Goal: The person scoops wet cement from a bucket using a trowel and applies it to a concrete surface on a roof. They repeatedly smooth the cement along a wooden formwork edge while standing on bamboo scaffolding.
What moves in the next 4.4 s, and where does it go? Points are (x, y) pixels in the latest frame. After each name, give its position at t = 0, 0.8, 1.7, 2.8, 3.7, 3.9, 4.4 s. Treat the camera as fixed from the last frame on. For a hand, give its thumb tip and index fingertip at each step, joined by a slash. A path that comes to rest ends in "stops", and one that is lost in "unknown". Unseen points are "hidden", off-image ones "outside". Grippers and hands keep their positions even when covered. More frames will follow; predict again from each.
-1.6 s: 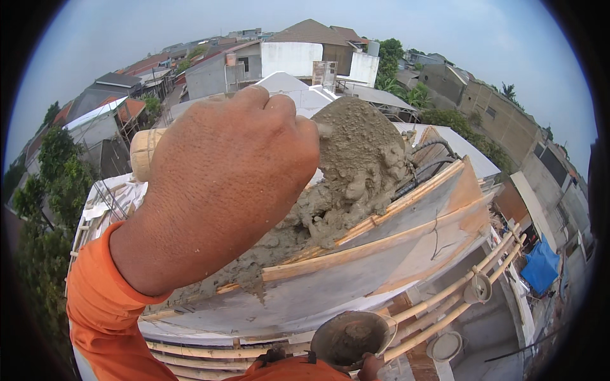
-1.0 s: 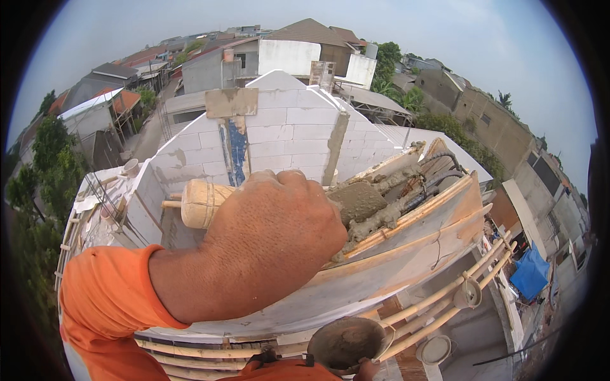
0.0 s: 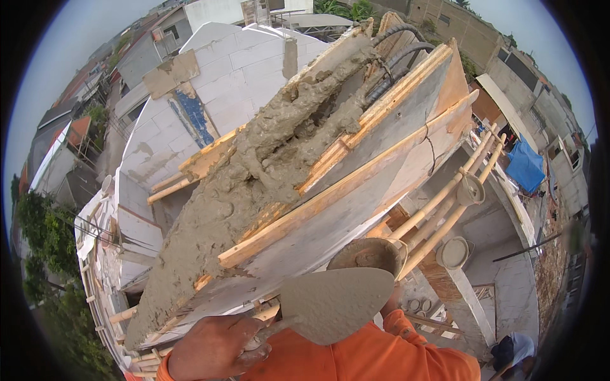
wooden-handled cement trowel: (310, 312) (350, 280) (345, 299) (310, 312) (274, 41) (269, 80) (262, 102)
white bucket of wet cement: (367, 259) (366, 280) (368, 286) (367, 268) stops
left hand: (273, 348)/(262, 325) (339, 286)/(339, 283) (334, 306)/(335, 303) (260, 328)/(269, 309) (188, 110)/(200, 85) (197, 150)/(196, 132) (203, 171)/(209, 148)
right hand: (383, 285)/(387, 282) (367, 302)/(371, 298) (371, 312)/(376, 307) (383, 286)/(389, 279) (382, 281)/(381, 284) (383, 279)/(383, 277) (383, 278)/(385, 273)

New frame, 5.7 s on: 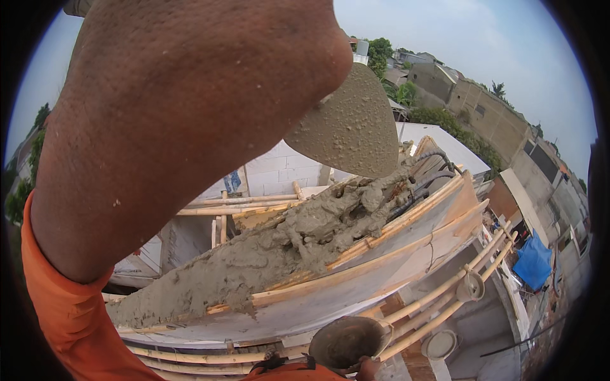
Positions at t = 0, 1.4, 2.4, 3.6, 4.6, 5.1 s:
wooden-handled cement trowel: (338, 119) (305, 97) (380, 177) (366, 215) (355, 347) (361, 345)
white bucket of wet cement: (349, 344) (347, 345) (349, 347) (352, 346) (351, 342) (360, 359)
left hand: (270, 67)/(263, 71) (303, 158)/(303, 152) (465, 138)/(475, 137) (467, 163)/(462, 146) (347, 318)/(340, 317) (357, 334)/(353, 331)
right hand: (360, 362)/(360, 361) (359, 360)/(367, 354) (363, 366)/(372, 361) (365, 361)/(376, 354) (359, 362)/(364, 358) (356, 379)/(364, 375)

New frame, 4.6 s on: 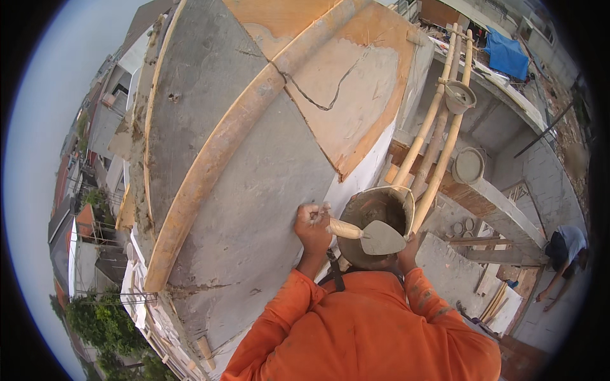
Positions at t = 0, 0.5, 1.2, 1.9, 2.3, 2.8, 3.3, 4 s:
wooden-handled cement trowel: (364, 235) (377, 224) (348, 237) (355, 221) (351, 238) (357, 224) (359, 239) (366, 248)
white bucket of wet cement: (375, 221) (395, 232) (387, 235) (390, 234) (395, 231) (386, 234) (380, 238) (385, 230)
left hand: (332, 210)/(325, 215) (364, 215)/(357, 215) (342, 242)/(338, 233) (345, 235)/(352, 222) (342, 243)/(351, 228) (346, 234)/(347, 225) (344, 249)/(343, 246) (346, 255)/(349, 251)
right hand: (396, 236)/(399, 228) (406, 254)/(411, 245) (392, 255)/(399, 249) (390, 251)/(396, 246) (389, 248)/(397, 243) (388, 254)/(396, 251) (388, 261)/(393, 259) (402, 250)/(407, 239)

